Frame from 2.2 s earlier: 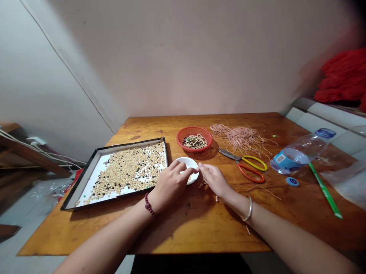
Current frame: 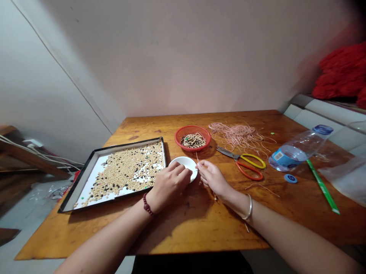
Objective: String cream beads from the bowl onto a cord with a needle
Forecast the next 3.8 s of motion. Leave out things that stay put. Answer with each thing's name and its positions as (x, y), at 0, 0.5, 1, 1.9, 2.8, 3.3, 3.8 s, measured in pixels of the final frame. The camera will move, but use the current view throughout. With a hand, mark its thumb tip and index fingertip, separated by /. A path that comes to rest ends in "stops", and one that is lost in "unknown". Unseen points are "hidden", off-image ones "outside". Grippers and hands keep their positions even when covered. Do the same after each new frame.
left hand: (189, 175)/(187, 177) (187, 175)/(186, 177) (188, 169)/(187, 169) (189, 168)/(189, 166) (183, 164)/(182, 166) (185, 162)/(183, 165) (192, 170)/(191, 171)
right hand: (196, 162)/(197, 168) (198, 161)/(199, 167) (200, 160)/(202, 165) (203, 160)/(204, 165) (199, 162)/(201, 168) (196, 164)/(198, 170) (194, 165)/(197, 172)

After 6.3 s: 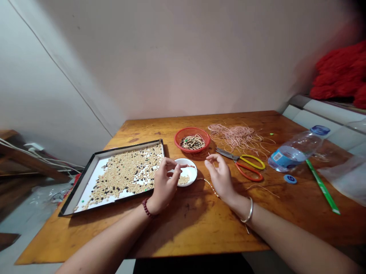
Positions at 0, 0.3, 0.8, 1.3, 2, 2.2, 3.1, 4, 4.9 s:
pink cord strung with beads: (210, 186) (202, 181) (201, 181) (204, 182) (199, 181) (201, 181) (201, 181) (198, 181) (196, 183)
thin beading needle: (186, 166) (188, 167) (187, 166) (187, 166) (185, 167) (187, 167) (188, 168) (191, 171) (190, 173)
left hand: (181, 165)/(177, 168) (183, 166)/(179, 169) (179, 163)/(175, 167) (178, 163)/(174, 166) (177, 163)/(173, 166) (180, 165)/(176, 167) (183, 167)/(178, 169) (185, 170)/(181, 172) (187, 172)/(184, 173)

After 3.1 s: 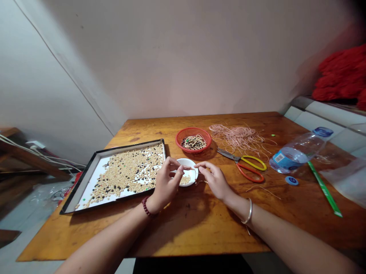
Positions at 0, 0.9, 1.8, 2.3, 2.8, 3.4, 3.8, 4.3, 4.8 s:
thin beading needle: (189, 167) (193, 171) (192, 172) (192, 172) (190, 170) (186, 167) (183, 163) (181, 161) (177, 158)
left hand: (184, 166)/(180, 169) (186, 170)/(183, 171) (188, 171)/(186, 173) (189, 172)/(187, 174) (185, 168)/(183, 170) (182, 166)/(179, 168) (178, 162)/(174, 165) (176, 161)/(172, 163) (171, 158)/(168, 161)
right hand: (199, 167)/(195, 169) (197, 172)/(198, 175) (196, 173)/(194, 176) (198, 174)/(194, 175) (200, 172)/(195, 175) (194, 172)/(192, 176) (196, 169)/(191, 178) (193, 172)/(193, 180) (194, 172)/(194, 181)

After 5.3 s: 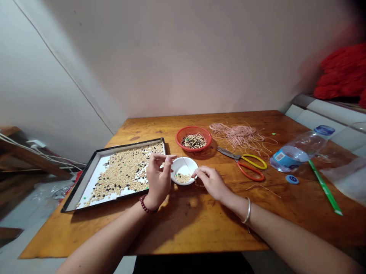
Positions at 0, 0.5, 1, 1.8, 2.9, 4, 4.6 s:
pink cord strung with beads: (198, 183) (204, 187) stops
thin beading needle: (176, 158) (185, 163) (188, 165) (193, 169) (193, 165) (198, 177) (198, 173)
left hand: (171, 157)/(167, 160) (180, 163)/(176, 165) (183, 165)/(179, 167) (192, 173)/(192, 174) (191, 168)/(188, 165) (196, 179)/(197, 164) (195, 176)/(196, 177)
right hand: (195, 169)/(193, 178) (215, 155)/(203, 158) (196, 167)/(194, 173) (193, 168)/(192, 171) (207, 157)/(202, 162) (211, 164)/(212, 176) (202, 167)/(201, 170)

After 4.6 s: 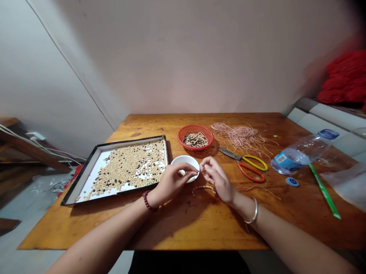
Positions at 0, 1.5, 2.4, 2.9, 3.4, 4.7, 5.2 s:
pink cord strung with beads: (205, 186) (205, 190) (208, 191) (209, 191) (210, 193) stops
thin beading needle: (200, 171) (181, 153) (195, 165) (190, 166) (188, 164) (187, 166) (187, 167)
left hand: (197, 174)/(197, 175) (182, 157)/(176, 152) (191, 166)/(189, 165) (183, 161)/(185, 162) unknown
right hand: (204, 166)/(203, 168) (197, 175)/(201, 188) (200, 163)/(193, 168) (194, 168)/(194, 175) (195, 168)/(193, 175) (193, 169)/(192, 177) (193, 171)/(192, 179)

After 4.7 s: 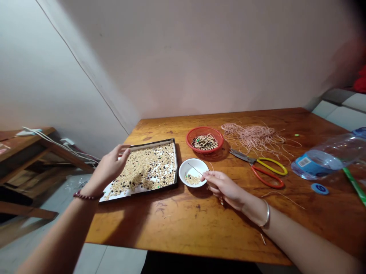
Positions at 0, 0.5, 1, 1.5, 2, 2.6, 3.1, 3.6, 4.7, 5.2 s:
pink cord strung with beads: (221, 199) (221, 200) (222, 201) (221, 202) (222, 203) (223, 204) (223, 206) (223, 205) (220, 194) (216, 192)
left hand: (131, 152)/(130, 149) (140, 171)/(138, 159) (157, 166)/(154, 154) (176, 166)/(173, 153) (168, 178)/(171, 164) (154, 175)/(156, 160) (144, 182)/(146, 168) (146, 157)/(144, 158) (182, 159)/(180, 159) (191, 172)/(187, 166)
right hand: (202, 174)/(201, 181) (202, 176)/(202, 183) (202, 176)/(201, 183) (201, 176)/(201, 183) (202, 177)/(200, 184) (202, 177)/(200, 185) (201, 180)/(199, 187) (200, 180)/(199, 186) (207, 171)/(209, 179) (206, 174)/(213, 184)

